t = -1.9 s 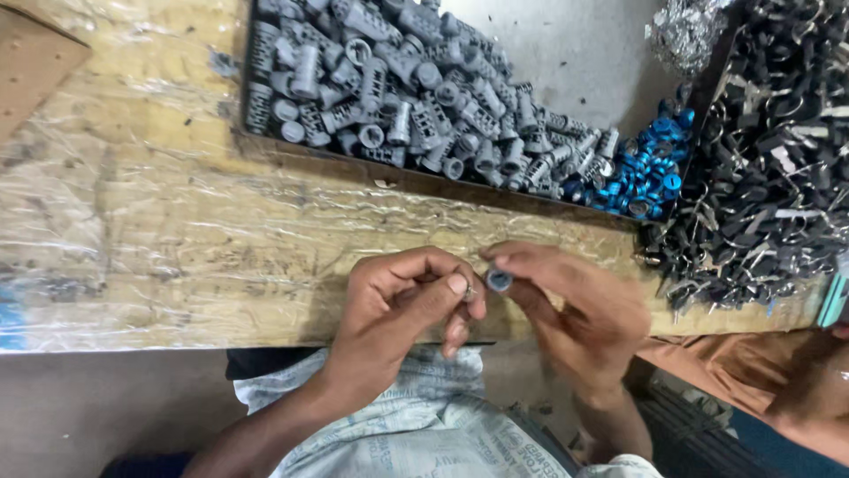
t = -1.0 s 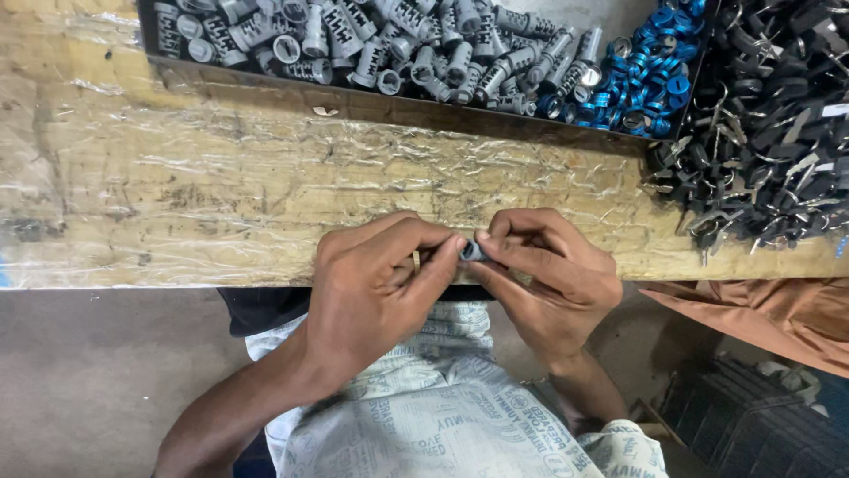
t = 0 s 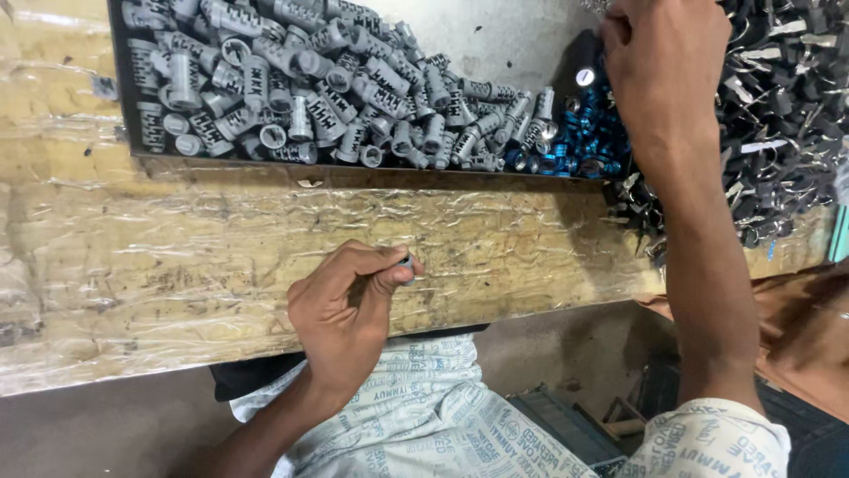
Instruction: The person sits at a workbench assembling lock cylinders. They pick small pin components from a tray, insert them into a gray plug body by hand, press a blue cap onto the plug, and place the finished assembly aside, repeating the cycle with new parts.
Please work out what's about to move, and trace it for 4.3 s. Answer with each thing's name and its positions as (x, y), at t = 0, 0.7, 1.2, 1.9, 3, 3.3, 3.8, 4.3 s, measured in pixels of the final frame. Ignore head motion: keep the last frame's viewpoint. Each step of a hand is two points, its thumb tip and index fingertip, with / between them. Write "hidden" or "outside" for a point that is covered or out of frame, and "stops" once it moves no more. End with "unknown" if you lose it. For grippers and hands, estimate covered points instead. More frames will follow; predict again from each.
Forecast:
gray lock plug body: (407, 263) (405, 264) (395, 267) (450, 303) (434, 306) (426, 294) (409, 304) (399, 302)
blue lock cap: hidden hidden (491, 225) (463, 290) (439, 303) (430, 290) (414, 300) (404, 299)
black-headed keys on a ring: hidden hidden hidden hidden hidden (657, 246) (484, 311) (436, 308)
left hand: (394, 263)/(401, 255) (395, 266)/(398, 257) (377, 258)/(376, 248) (424, 303)/(422, 296) (413, 298)/(415, 292) (415, 286)/(409, 281) (398, 291)/(395, 284) (392, 293)/(395, 282)
right hand: (600, 32)/(609, 21) (570, 49)/(568, 55) (488, 234)/(499, 243) (460, 286)/(466, 277) (605, 280)/(611, 272) (650, 229)/(671, 231) (478, 281)/(468, 271) (440, 297)/(455, 286)

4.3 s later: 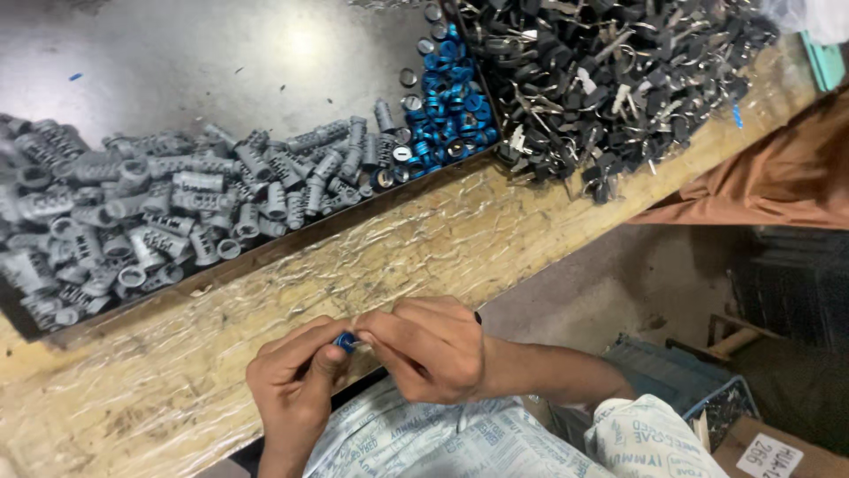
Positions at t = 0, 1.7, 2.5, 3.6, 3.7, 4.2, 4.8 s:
gray lock plug body: (341, 347) (314, 299) stops
blue lock cap: (345, 341) (332, 290) stops
black-headed keys on a ring: (362, 341) (341, 266) stops
left hand: (344, 337)/(348, 323) (309, 310)/(308, 301) (294, 297)/(299, 288) (296, 311)/(297, 310) (299, 313)/(302, 313) stops
right hand: (367, 327)/(366, 315) outside unknown

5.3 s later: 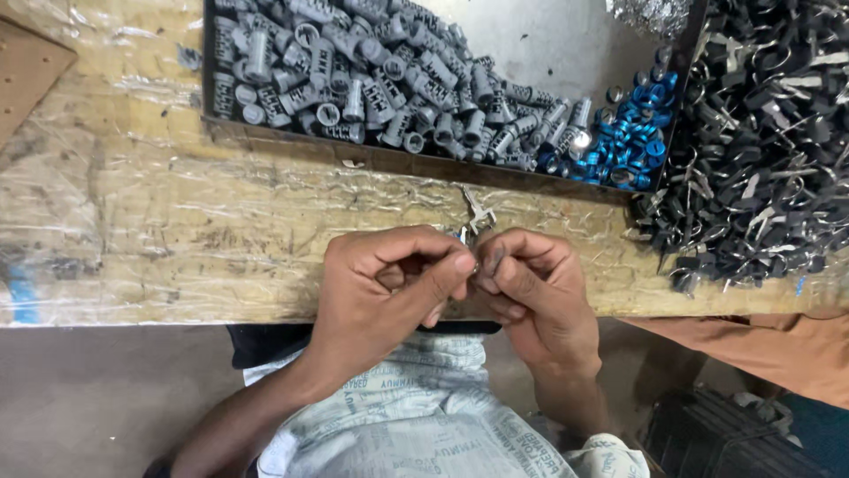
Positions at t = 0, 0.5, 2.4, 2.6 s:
tiny metal pin component: (475, 264) (489, 276) hidden hidden
left hand: (459, 268)/(466, 269) (478, 281)/(479, 278) (443, 248)/(441, 250) (436, 241)/(435, 245)

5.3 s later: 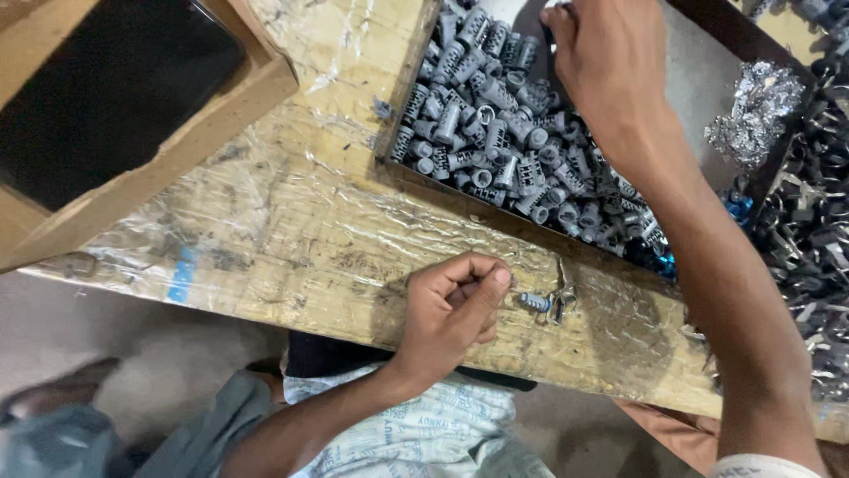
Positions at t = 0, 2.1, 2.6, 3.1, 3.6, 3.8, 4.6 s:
gray lock plug body: (557, 11) (522, 353) (482, 310) (486, 306) (500, 331) (491, 373) (478, 302)
blue lock cap: hidden hidden hidden (656, 170) (522, 332) (512, 359) (482, 297)
left hand: (499, 279)/(508, 292) (522, 366)/(519, 342) (477, 301)/(483, 294) (480, 303)/(487, 294) (491, 333)/(496, 321) (495, 359)/(490, 344) (494, 305)/(493, 292)
right hand: (562, 15)/(575, 13) (519, 363)/(543, 354) (695, 210)/(702, 199) (656, 188)/(662, 170) (545, 348)/(561, 335) (525, 378)/(542, 356) (544, 325)/(562, 307)

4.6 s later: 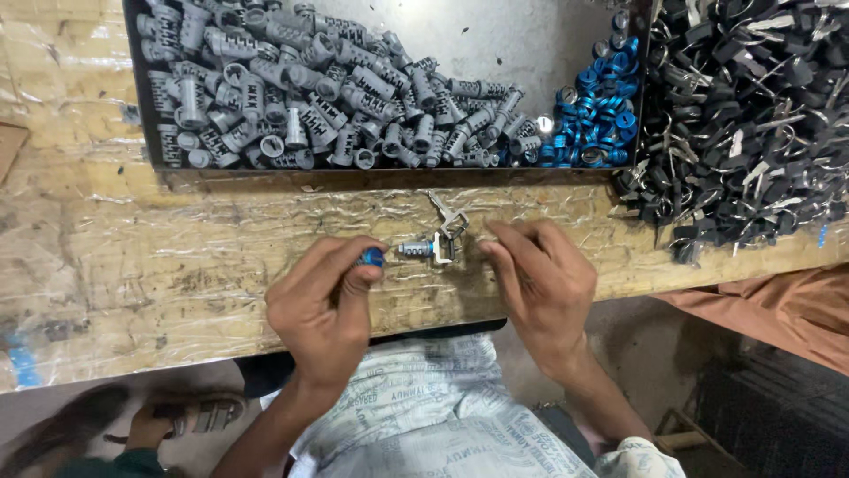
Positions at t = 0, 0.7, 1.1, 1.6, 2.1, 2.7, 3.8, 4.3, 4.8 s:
blue lock cap: (431, 248) (401, 275) (398, 271) hidden hidden hidden hidden hidden hidden
black-headed keys on a ring: (448, 231) (421, 272) (417, 270) (411, 285) (414, 271) hidden hidden hidden hidden
gray lock plug body: (370, 263) (363, 250) (378, 257) (396, 280) hidden hidden hidden hidden hidden
blue lock cap: (373, 256) (367, 244) (384, 253) (401, 277) hidden hidden hidden hidden hidden
tiny metal pin component: hidden hidden hidden hidden hidden outside (433, 294) (439, 285) (444, 275)
left hand: (386, 260)/(386, 246) (372, 249)/(380, 234) (391, 260)/(395, 244) (382, 283)/(399, 254) (396, 264)/(401, 238) (395, 259)/(402, 259) (430, 275)/(443, 267) (400, 248)/(401, 251) (390, 248)/(392, 257)
right hand: (465, 257)/(470, 233) (433, 247)/(432, 258) (438, 253)/(445, 256) (426, 272)/(436, 284) (438, 270)/(451, 266) outside (459, 289)/(442, 281) outside unknown

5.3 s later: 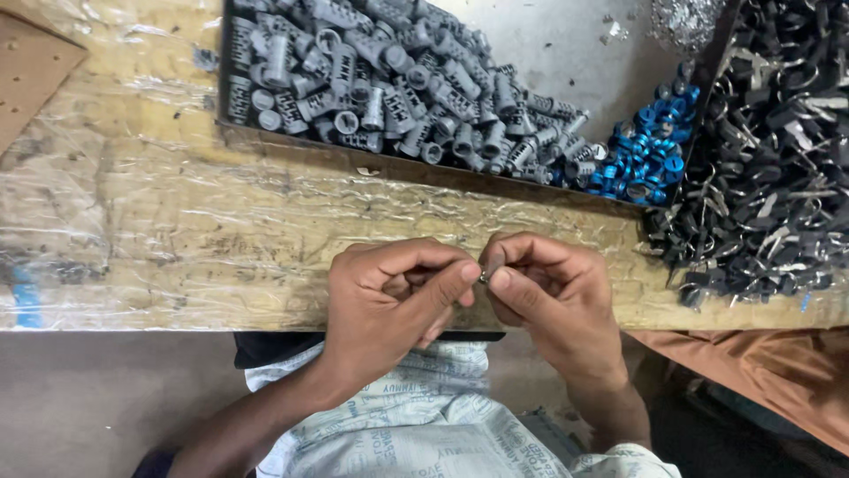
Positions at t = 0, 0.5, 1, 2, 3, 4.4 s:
tiny metal pin component: (483, 276) (476, 281) (439, 222) (453, 258) (460, 285) hidden
left hand: (463, 274)/(472, 273) (468, 282)/(467, 278) (434, 226)/(440, 237) (440, 248)/(456, 253) (443, 282)/(456, 277) (388, 238)/(402, 251)
right hand: (500, 274)/(487, 268) (493, 277)/(477, 271) (540, 8)/outside (458, 262)/(468, 258) (464, 285)/(476, 288) outside

